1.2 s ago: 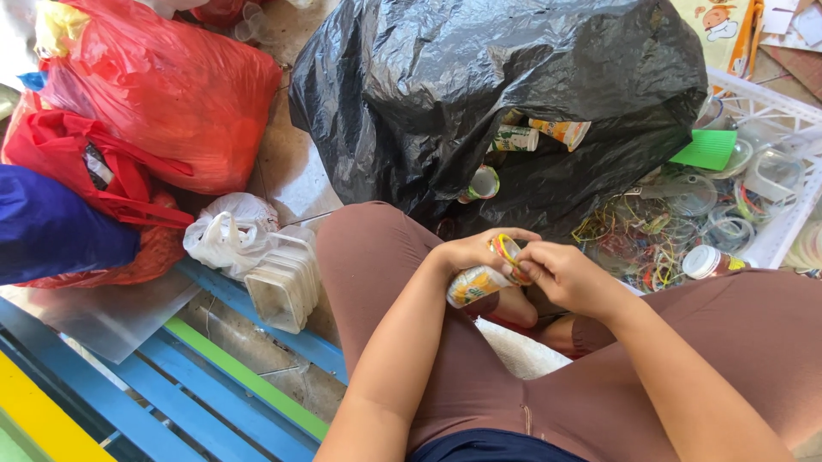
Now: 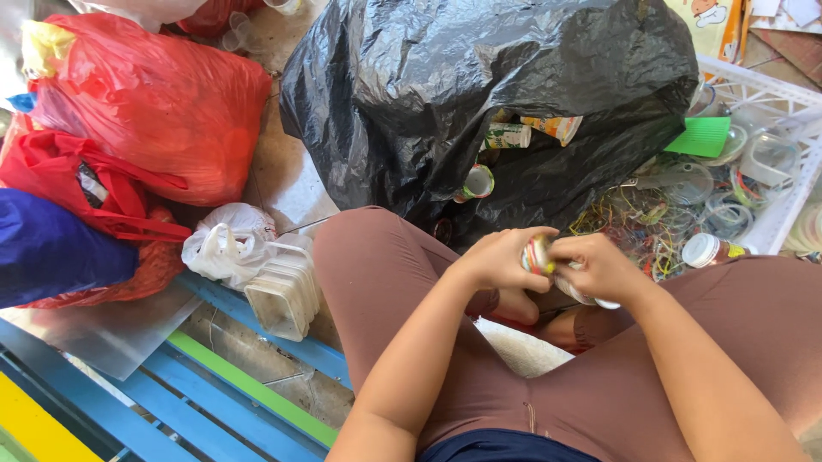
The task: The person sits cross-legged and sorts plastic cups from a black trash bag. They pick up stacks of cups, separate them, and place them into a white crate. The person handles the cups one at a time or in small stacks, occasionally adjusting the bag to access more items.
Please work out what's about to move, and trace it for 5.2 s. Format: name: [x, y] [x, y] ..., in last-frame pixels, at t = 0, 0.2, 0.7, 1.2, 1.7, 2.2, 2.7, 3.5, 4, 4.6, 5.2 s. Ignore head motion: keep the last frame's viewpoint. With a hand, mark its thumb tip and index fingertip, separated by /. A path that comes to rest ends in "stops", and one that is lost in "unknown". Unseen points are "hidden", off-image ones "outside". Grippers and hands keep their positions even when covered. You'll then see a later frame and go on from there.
stack of plastic cups with orange label: [529, 257] [497, 244] [513, 226] [517, 229] [519, 229] [477, 244] [514, 221] [540, 241] [540, 235] [536, 235] [525, 195]
yellow-green plastic cup: hidden [628, 197] [525, 149] hidden hidden hidden hidden hidden hidden hidden hidden
white printed plastic cup: hidden hidden hidden hidden hidden [563, 210] [508, 125] hidden hidden hidden hidden
left hand: [535, 286]/[537, 236] [508, 269]/[505, 198] [536, 255]/[496, 169] [534, 259]/[506, 174] [540, 260]/[513, 187] [528, 251]/[494, 186] [539, 249]/[490, 169] [558, 273]/[533, 182] [560, 268]/[548, 209] [559, 271]/[552, 211] [535, 208]/[494, 185]
right hand: [563, 258]/[572, 256] [663, 207]/[657, 204] [569, 215]/[590, 173] [531, 246]/[530, 220] [531, 237]/[527, 235] [598, 207]/[595, 202] [572, 203]/[580, 171] [547, 238]/[548, 228] [552, 224]/[551, 216] [555, 213]/[555, 216] [561, 204]/[557, 209]

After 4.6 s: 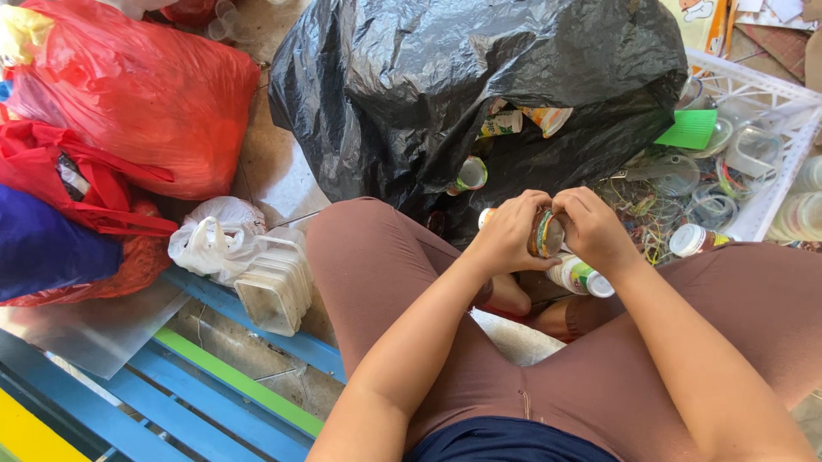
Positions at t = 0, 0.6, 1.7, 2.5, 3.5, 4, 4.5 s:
stack of plastic cups with orange label: [534, 230] [524, 190] [507, 199] [484, 203] [523, 222] stops
left hand: [557, 265]/[551, 205] [533, 203]/[492, 180] [538, 211]/[501, 193] [522, 214]/[430, 202] [539, 233]/[529, 197] [546, 238]/[517, 212] [548, 239]/[522, 213]
right hand: [553, 208]/[553, 210] [560, 199]/[556, 203] [535, 228]/[551, 189] [521, 223]/[524, 183] [540, 216]/[535, 214] [535, 226]/[527, 220] [533, 215]/[528, 220]

